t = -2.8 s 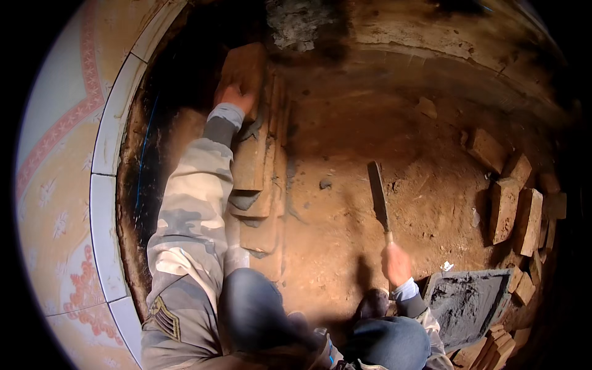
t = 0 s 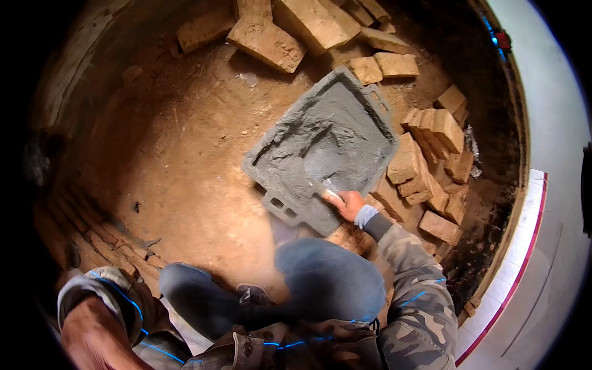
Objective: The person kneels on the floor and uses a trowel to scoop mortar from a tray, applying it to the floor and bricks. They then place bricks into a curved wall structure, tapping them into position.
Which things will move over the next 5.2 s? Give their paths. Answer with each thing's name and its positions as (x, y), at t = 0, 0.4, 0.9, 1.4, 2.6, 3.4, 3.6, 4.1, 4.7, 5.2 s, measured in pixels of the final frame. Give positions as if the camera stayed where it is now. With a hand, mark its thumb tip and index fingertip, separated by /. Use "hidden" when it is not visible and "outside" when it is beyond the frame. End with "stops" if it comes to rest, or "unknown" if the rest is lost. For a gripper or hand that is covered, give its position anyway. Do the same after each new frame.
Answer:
long-bladed trowel with wooden handle: (320, 188) (306, 193) (327, 192) (319, 179) (51, 253) (46, 250) (43, 245) (153, 174) (79, 234) (56, 237)
tan half brick: (366, 69) (366, 69) (366, 70) (386, 17) (141, 315) (133, 313) (104, 304) (38, 232) (35, 228) (33, 225)
right hand: (329, 199)/(337, 202) (335, 209)/(338, 217) (345, 223)/(344, 231) (348, 210)/(347, 218) (60, 263)/(58, 254) (44, 236)/(43, 234) (49, 231)/(44, 227) (191, 191)/(182, 176) (84, 239)/(89, 244) (56, 243)/(61, 247)

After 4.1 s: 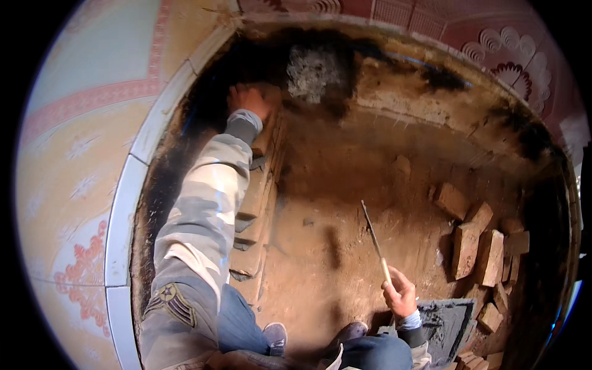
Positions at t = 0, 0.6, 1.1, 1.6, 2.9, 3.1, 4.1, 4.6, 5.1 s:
long-bladed trowel with wooden handle: (376, 245) (299, 179) (279, 138) (388, 220) (387, 347) (390, 348) (406, 316) (398, 303) (395, 302)
tan half brick: (261, 97) (258, 87) (263, 85) (257, 84) hidden hidden (252, 92) (252, 92) hidden
pitted orange-tan brick: (464, 250) (464, 250) (464, 250) (464, 250) (464, 250) (468, 253) (349, 268) (347, 241) (251, 90)
left hand: (272, 97)/(253, 86) (262, 86)/(257, 78) (267, 87)/(263, 79) (262, 89)/(257, 84) (453, 240)/(441, 234) (464, 236)/(455, 231) (337, 287)/(348, 254) (334, 262)/(328, 220) (255, 106)/(226, 85)
right hand: (385, 284)/(387, 270) (299, 187)/(292, 194) (272, 137)/(269, 145) (395, 259)/(391, 265) (388, 359)/(382, 366) (390, 368)/outside (404, 344)/(394, 353) (399, 332)/(390, 341) (396, 330)/(387, 340)

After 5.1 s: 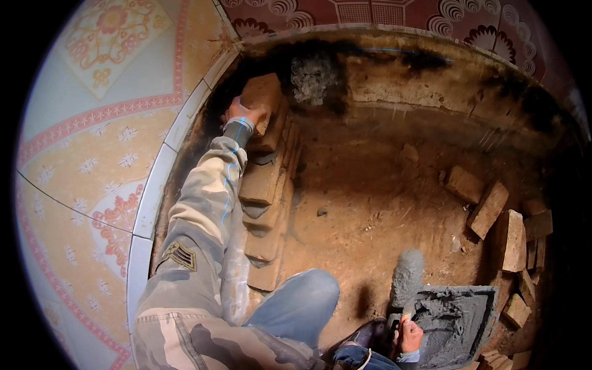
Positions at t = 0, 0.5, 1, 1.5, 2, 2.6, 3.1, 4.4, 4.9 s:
left hand: (263, 111)/(238, 98) (265, 111)/(240, 98) (263, 111)/(239, 99) (264, 104)/(241, 96) (262, 103)/(243, 99) (269, 105)/(254, 89) (307, 212)/(305, 200) (301, 171)/(295, 157) (299, 125)/(292, 118)

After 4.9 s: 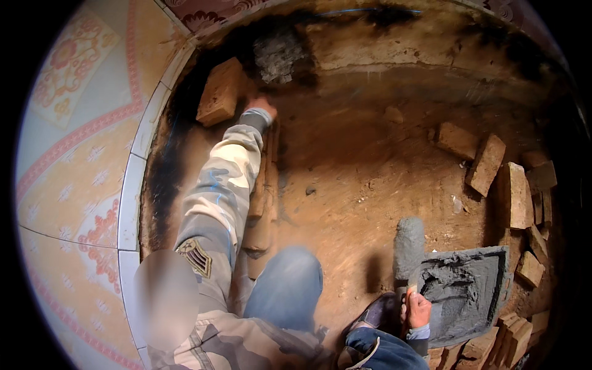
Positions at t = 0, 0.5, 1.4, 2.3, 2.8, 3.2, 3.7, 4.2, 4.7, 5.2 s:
long-bladed trowel with wooden handle: (410, 259) (408, 260) (436, 293) (451, 319) (440, 265) (433, 252) (427, 252) stops
pale tan full brick: (516, 195) (516, 195) (516, 195) (483, 193) (242, 130) (214, 74) stops
left hand: (271, 106)/(264, 100) (266, 98)/(252, 90) (456, 181)/(450, 170) (447, 207)/(455, 209) (237, 145)/(240, 115) (228, 81)/(209, 78) (218, 76)/(209, 81) (226, 87)/(204, 85) (229, 100)/(205, 80) (227, 98)/(205, 76)
right hand: (415, 291)/(406, 302) (412, 292)/(404, 303) (431, 326)/(421, 333) (434, 344)/(423, 347) (435, 301)/(424, 308) (433, 287)/(423, 298) (427, 289)/(417, 300) stops

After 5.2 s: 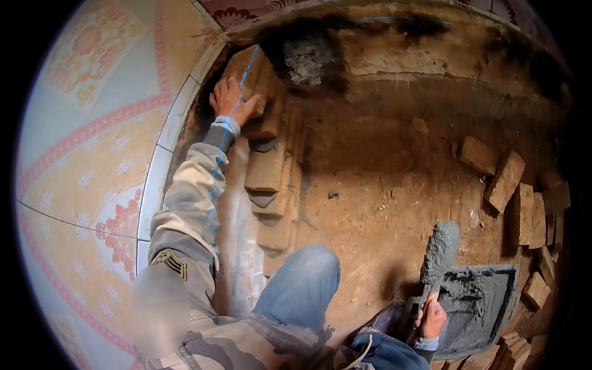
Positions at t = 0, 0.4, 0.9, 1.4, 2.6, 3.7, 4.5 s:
long-bladed trowel with wooden handle: (438, 262) (437, 262) (436, 263) (436, 263) (442, 263) (419, 224) (409, 281)
pitted orange-tan brick: (260, 94) (260, 94) (260, 94) (260, 94) (260, 94) (298, 238) (324, 294)
pale tan full brick: (241, 74) (243, 72) (244, 72) (246, 73) (390, 169) (396, 193) (396, 193)
left hand: (255, 97)/(233, 73) (256, 97)/(231, 70) (253, 97)/(232, 72) (254, 103)/(233, 69) (359, 154)/(343, 140) (275, 254)/(283, 244) (302, 307)/(312, 297)
right hand: (435, 299)/(424, 309) (434, 298)/(423, 309) (432, 299)/(422, 309) (434, 298)/(423, 308) (436, 303)/(426, 313) (429, 260)/(421, 275) (411, 321)/(402, 328)

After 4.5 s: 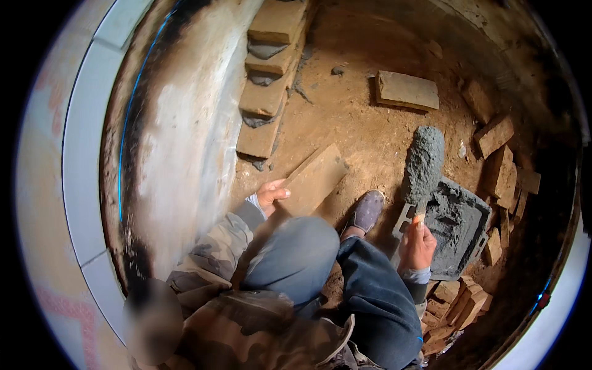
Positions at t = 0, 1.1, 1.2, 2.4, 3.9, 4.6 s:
long-bladed trowel with wooden handle: (424, 178) (436, 251) (439, 252) (268, 253) (340, 199) (444, 252)
pitted orange-tan brick: (313, 180) (281, 209) (281, 207) hidden hidden hidden
left hand: (285, 194)/(295, 184) (287, 230)/(269, 201) (287, 230)/(268, 202) (244, 306)/(233, 288) (277, 188)/(303, 189) (274, 237)/(263, 209)
right hand: (422, 222)/(410, 230) (421, 279)/(418, 283) (424, 281)/(420, 283) (298, 258)/(302, 253) (347, 244)/(355, 244) (437, 273)/(437, 280)

